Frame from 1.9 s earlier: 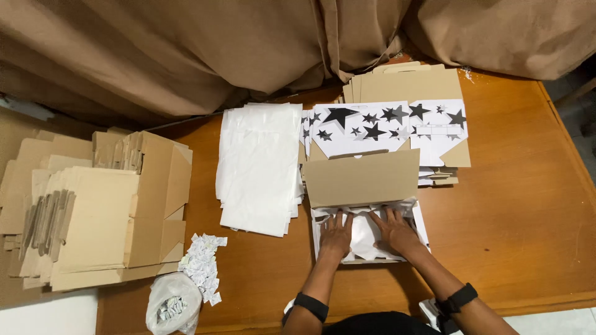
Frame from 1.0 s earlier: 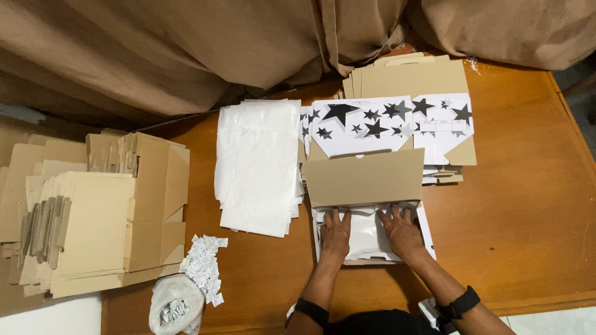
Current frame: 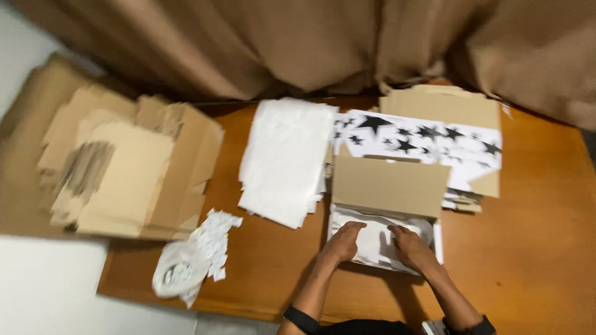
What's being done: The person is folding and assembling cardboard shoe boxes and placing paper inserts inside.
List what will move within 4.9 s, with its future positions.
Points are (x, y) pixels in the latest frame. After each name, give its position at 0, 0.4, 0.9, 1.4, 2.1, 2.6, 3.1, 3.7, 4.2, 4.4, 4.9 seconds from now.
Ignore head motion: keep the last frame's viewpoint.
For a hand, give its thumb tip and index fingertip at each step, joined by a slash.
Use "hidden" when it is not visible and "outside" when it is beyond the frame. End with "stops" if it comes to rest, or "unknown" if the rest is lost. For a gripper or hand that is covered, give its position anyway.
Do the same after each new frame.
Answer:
bunch of small white sachets: (214, 255) (214, 255) (214, 255) (214, 255) (219, 254) (258, 273) (260, 270) (249, 257) stops
single small white sachet: hidden hidden hidden hidden hidden hidden (275, 267) (279, 251) (338, 241) (360, 238) (375, 233)
left hand: (347, 240)/(363, 224) (320, 255)/(318, 237) (266, 304)/(259, 289) (236, 293)/(230, 285) (234, 286)/(208, 270) (265, 286)/(255, 269) (276, 286)/(274, 272) (280, 255)/(278, 248) (335, 238)/(334, 237) (358, 236)/(357, 235) (375, 231)/(371, 230)
right hand: (398, 243)/(389, 225) (344, 253)/(342, 236) (274, 302)/(270, 283) (232, 296)/(229, 281) (224, 267)/(211, 260) (268, 277)/(250, 260) (280, 274)/(276, 259) (281, 258)/(281, 250) (337, 243)/(341, 236) (359, 241)/(363, 235) (376, 235)/(380, 229)

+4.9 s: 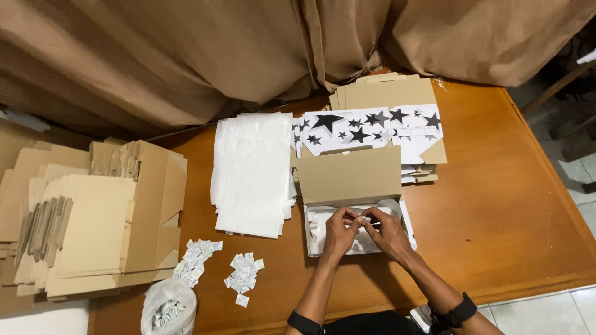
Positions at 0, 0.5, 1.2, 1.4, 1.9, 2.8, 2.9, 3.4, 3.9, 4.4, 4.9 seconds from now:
star-patterned shoe box: (356, 210) (356, 210) (364, 208) (365, 211) (362, 219) (363, 221) (363, 222) (364, 220) (362, 217) stops
left hand: (361, 218)/(357, 218) (340, 206)/(335, 201) (312, 194)/(311, 179) (304, 214)/(316, 202) (322, 237)/(314, 225) (325, 258)/(311, 238) (325, 257)/(311, 237) (352, 257)/(350, 236) (348, 245)/(351, 236) (346, 244)/(349, 236) (349, 248)/(352, 240)
right hand: (362, 221)/(365, 215) (383, 209)/(387, 199) (411, 181)/(406, 174) (420, 188)/(409, 187) (403, 219)/(406, 210) (390, 245)/(397, 219) (388, 247)/(397, 220) (382, 245)/(378, 232) (393, 241)/(376, 232) (389, 241)/(374, 234) (379, 250)/(369, 241)

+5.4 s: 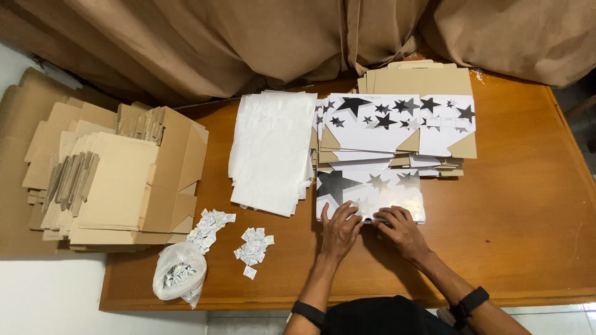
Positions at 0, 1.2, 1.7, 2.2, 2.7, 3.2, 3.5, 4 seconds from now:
star-patterned shoe box: (370, 196) (370, 196) (370, 198) (358, 211) (331, 248) (200, 315) outside outside
left hand: (360, 225)/(360, 220) (360, 224)/(360, 221) (376, 244)/(374, 240) (387, 263)/(361, 242) (338, 298)/(300, 271) outside outside outside
right hand: (378, 233)/(374, 223) (376, 226)/(376, 215) (430, 185)/(430, 173) (411, 206)/(406, 189) unknown

